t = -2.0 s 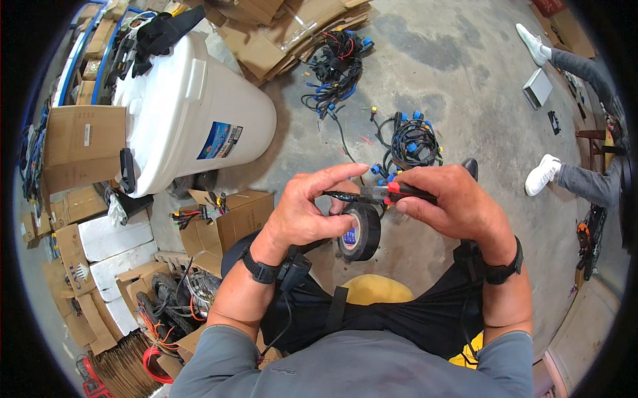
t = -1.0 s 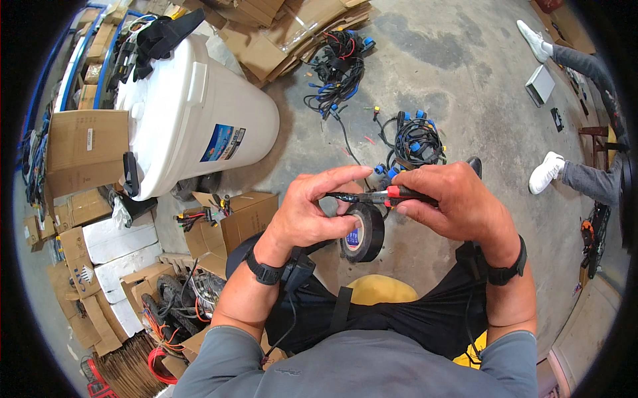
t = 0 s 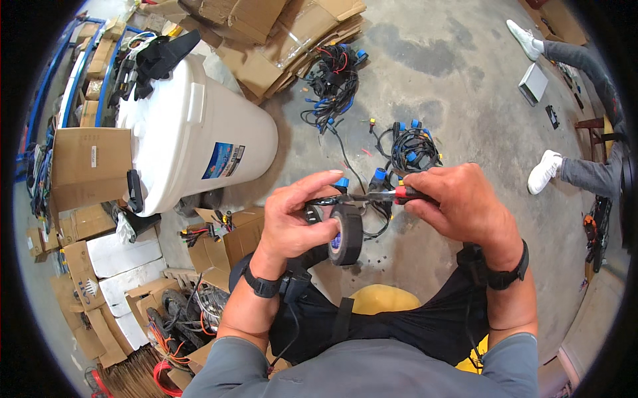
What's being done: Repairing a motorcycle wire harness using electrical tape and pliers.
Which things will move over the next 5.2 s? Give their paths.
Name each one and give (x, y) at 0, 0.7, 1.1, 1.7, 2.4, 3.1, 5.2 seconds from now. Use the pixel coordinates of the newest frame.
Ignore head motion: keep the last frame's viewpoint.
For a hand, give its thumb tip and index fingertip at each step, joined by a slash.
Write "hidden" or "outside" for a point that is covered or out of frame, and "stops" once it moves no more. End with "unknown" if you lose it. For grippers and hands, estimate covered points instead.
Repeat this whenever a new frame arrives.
black electrical tape roll: (346, 235) (357, 238) (357, 239) (359, 239) (350, 230) (363, 245) (320, 143)
red and black utility knife: (406, 194) (400, 195) (396, 200) (393, 202) (405, 172) (391, 186) (446, 128)
black cable with blue connectors: (327, 201) (337, 205) (336, 206) (338, 207) (335, 196) (353, 210) (423, 135)
left hand: (335, 226)/(338, 174) (343, 226)/(348, 175) (343, 227)/(350, 174) (345, 228)/(352, 174) (339, 218)/(337, 173) (354, 233)/(363, 192) (326, 130)/(334, 130)
right hand: (413, 208)/(413, 192) (403, 212)/(401, 188) (398, 216)/(397, 196) (398, 216)/(397, 195) (401, 197)/(400, 164) (377, 204)/(373, 190) (428, 148)/(432, 130)

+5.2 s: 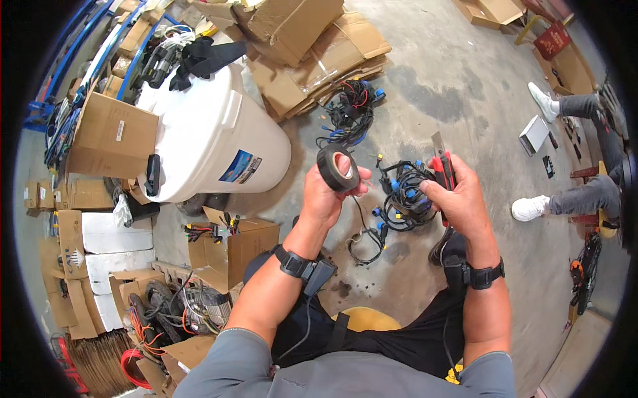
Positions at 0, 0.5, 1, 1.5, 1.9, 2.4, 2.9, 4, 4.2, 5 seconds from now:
black electrical tape roll: (338, 168) (372, 172) (387, 184) (393, 181) (396, 184) (328, 157) (184, 136) stops
red and black utility knife: (444, 169) (430, 173) (431, 171) (435, 171) (438, 175) (424, 168) (422, 176) (418, 194) (421, 185) (422, 186)
black cable with blue connectors: (424, 173) (411, 161) (414, 155) (417, 153) (414, 153) (403, 152) (403, 161) (391, 203) (391, 202) (393, 209)
left hand: (346, 158)/(351, 159) (371, 168)/(362, 159) (388, 187)/(372, 172) (388, 201)/(381, 181) (389, 199)/(384, 181) (322, 166)/(317, 155) (185, 135)/(178, 138) (383, 211)/(388, 196) (381, 210)/(389, 202) (387, 217)/(391, 218)
right hand: (427, 184)/(432, 170) (410, 185)/(415, 170) (410, 186)/(417, 170) (415, 184)/(419, 167) (417, 189)/(425, 163) (405, 180)/(410, 167) (405, 184)/(410, 178) (403, 213)/(401, 195) (404, 206)/(403, 186) (405, 206)/(401, 184)

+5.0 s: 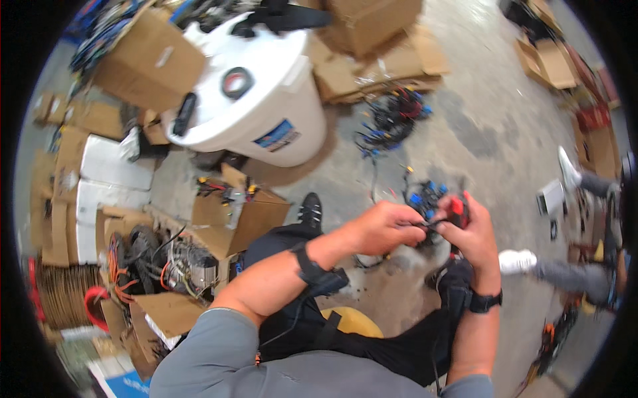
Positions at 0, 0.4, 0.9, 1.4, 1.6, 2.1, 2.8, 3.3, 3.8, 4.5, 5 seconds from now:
red and black utility knife: (460, 212) (440, 184) (245, 103) (213, 107) (212, 113) stops
black cable with blue connectors: (427, 225) (419, 202) hidden hidden hidden (407, 198) (431, 191) (421, 203) (417, 205) (412, 222) (409, 224)
left hand: (419, 231)/(420, 232) (409, 209)/(404, 214) (386, 240)/(395, 236) (412, 272)/(427, 257) (399, 252)/(408, 241) (394, 213)/(397, 205) (416, 192)/(414, 195) (408, 201)/(407, 202) (402, 207)/(400, 214) (407, 224)/(402, 232) (397, 231)/(396, 228)
right hand: (439, 226)/(440, 204) (430, 197)/(433, 173) (257, 114)/(259, 86) (225, 114)/(219, 97) (230, 114)/(234, 99) (434, 203)/(417, 198) (443, 205)/(440, 189) (441, 205)/(430, 213) (428, 212)/(425, 208) (418, 223)/(417, 225) (417, 235)/(411, 225)

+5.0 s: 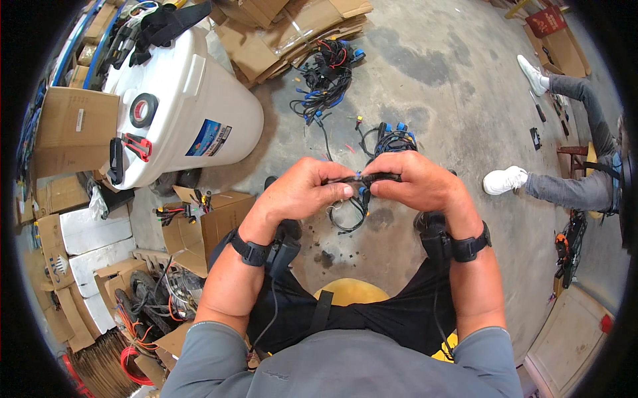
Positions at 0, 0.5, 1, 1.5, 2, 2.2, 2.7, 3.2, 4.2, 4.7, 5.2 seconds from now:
black cable with blue connectors: (365, 179) (358, 152) (355, 152) (358, 149) (361, 159) (361, 166) (377, 164) (417, 191) (408, 191) stops
left hand: (353, 192)/(353, 188) (349, 164)/(344, 153) (345, 158)/(340, 153) (348, 157)/(346, 154) (348, 158)/(351, 165) (350, 166)/(352, 175) (365, 184)/(378, 185) (393, 227)/(393, 235) (390, 210)/(402, 209) (395, 212)/(403, 214) (390, 211)/(399, 209)
right hand: (376, 190)/(368, 180) (376, 161)/(378, 151) (369, 162)/(369, 156) (373, 158)/(374, 156) (375, 168)/(376, 162) (368, 172)/(370, 165) (399, 130)/(397, 125) (484, 99)/(480, 88) (469, 93)/(460, 77) (469, 90)/(460, 77) (478, 91)/(479, 75)

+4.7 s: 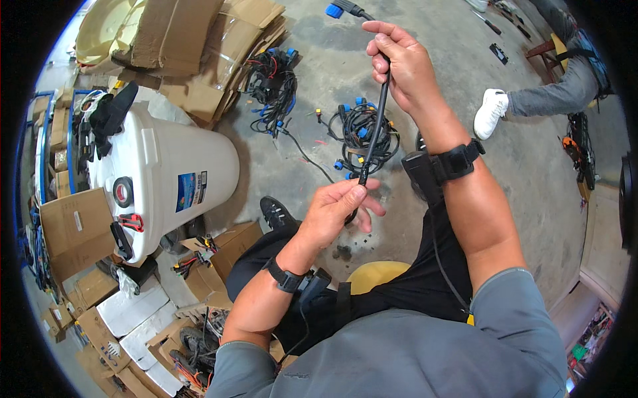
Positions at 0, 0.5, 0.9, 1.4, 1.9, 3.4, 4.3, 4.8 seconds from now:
black cable with blue connectors: (366, 167) (369, 165) (363, 167) (356, 170) (294, 138) (242, 145) (253, 162) (251, 134)
left hand: (361, 189)/(375, 187) (360, 188)/(371, 183) (355, 187)/(362, 188) (350, 191)/(353, 194) (294, 164)/(302, 167) (312, 145)/(312, 135) (302, 156)/(300, 131) (253, 149)/(263, 143)
right hand: (380, 37)/(364, 29) (388, 33)/(387, 17) (394, 32)/(391, 19) (394, 33)/(388, 19) (383, 36)/(371, 31) (327, 111)/(325, 113) (318, 161)/(313, 139) (331, 144)/(328, 120)

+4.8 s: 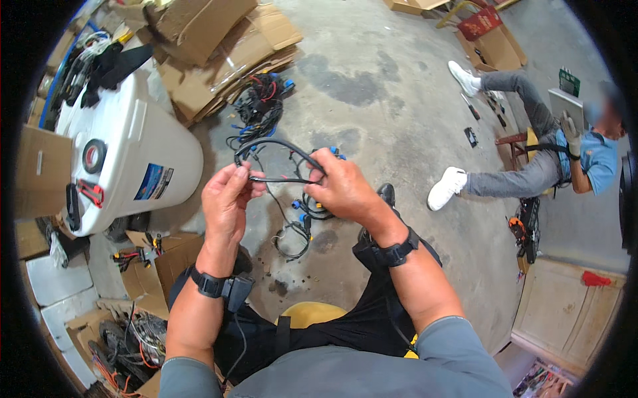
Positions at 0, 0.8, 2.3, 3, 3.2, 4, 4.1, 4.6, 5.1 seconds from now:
black cable with blue connectors: (242, 153) (286, 189) (284, 210) (285, 199) (284, 204) (299, 209) (289, 201) (289, 189) (296, 193)
left hand: (240, 169)/(250, 166) (275, 200)/(280, 200) (280, 220)/(280, 224) (277, 205)/(278, 217) (277, 207)/(276, 217) (292, 213)/(289, 217) (292, 213)/(290, 213) (287, 200)/(286, 195) (287, 199)/(289, 201)
right hand: (311, 187)/(314, 164) (285, 200)/(286, 192) (291, 218)/(291, 217) (292, 208)/(292, 199) (293, 212)/(291, 206) (302, 204)/(309, 216) (304, 196)/(307, 212) (302, 195)/(301, 189) (303, 200)/(299, 197)

